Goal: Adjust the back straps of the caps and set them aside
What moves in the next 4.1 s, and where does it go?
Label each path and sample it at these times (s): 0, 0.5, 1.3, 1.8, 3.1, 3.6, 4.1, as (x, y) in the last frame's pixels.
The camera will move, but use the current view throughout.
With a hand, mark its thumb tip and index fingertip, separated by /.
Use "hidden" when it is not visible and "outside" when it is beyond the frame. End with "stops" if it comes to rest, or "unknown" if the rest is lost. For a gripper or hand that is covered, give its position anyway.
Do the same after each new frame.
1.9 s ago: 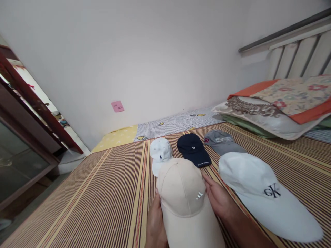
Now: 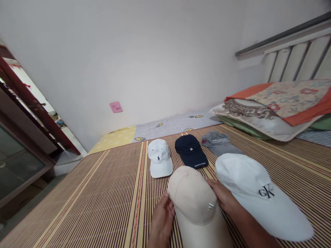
left hand: (169, 192)/(173, 189) (166, 192)/(167, 188) (169, 198)/(167, 189) (171, 198)/(167, 189) (169, 200)/(165, 192) (169, 199)/(167, 192) (168, 198)/(168, 192)

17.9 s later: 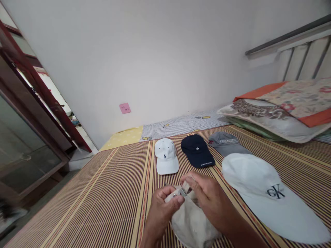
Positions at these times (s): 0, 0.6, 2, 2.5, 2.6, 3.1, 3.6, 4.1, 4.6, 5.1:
beige cap: (192, 219) (190, 214) (143, 187) (126, 199) (122, 202) (97, 220) stops
white CK cap: (266, 192) (266, 192) (266, 192) (272, 193) (271, 192) (238, 186) (183, 197) (178, 197) (193, 224) (197, 232)
left hand: (184, 197)/(178, 203) (175, 193)/(175, 197) (131, 182)/(126, 179) unknown
right hand: (185, 177)/(182, 190) (199, 170)/(200, 178) (193, 168)/(192, 167) (225, 160)/(228, 155) (232, 160)/(236, 155) (234, 165)/(229, 160) (194, 179)/(194, 177) (189, 179)/(188, 168) (189, 198)/(174, 200) (187, 195)/(183, 203)

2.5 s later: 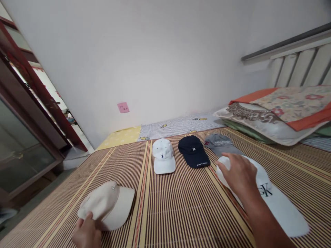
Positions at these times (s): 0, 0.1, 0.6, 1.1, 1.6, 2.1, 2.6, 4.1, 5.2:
beige cap: (126, 194) (123, 197) (100, 213) (100, 213) (100, 213) (100, 213) (100, 213) hidden hidden
white CK cap: (260, 191) (260, 190) (232, 185) (180, 193) (174, 192) (189, 213) (191, 221) (106, 212) (106, 212)
right hand: (219, 160)/(222, 155) (225, 160)/(230, 156) (228, 165)/(223, 160) (190, 177)/(190, 175) (186, 177)/(185, 166) (185, 194)/(171, 195) (183, 191)/(179, 199) (188, 189)/(190, 193) unknown

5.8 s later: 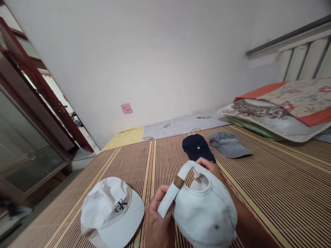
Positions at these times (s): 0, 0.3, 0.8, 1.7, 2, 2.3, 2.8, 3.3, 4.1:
white polo-logo cap: (204, 205) (204, 219) (204, 221) (201, 223) (204, 226) (176, 213) (171, 195) (174, 177) (128, 177)
left hand: (177, 195)/(175, 195) (181, 196)/(176, 202) (186, 195)/(185, 206) unknown

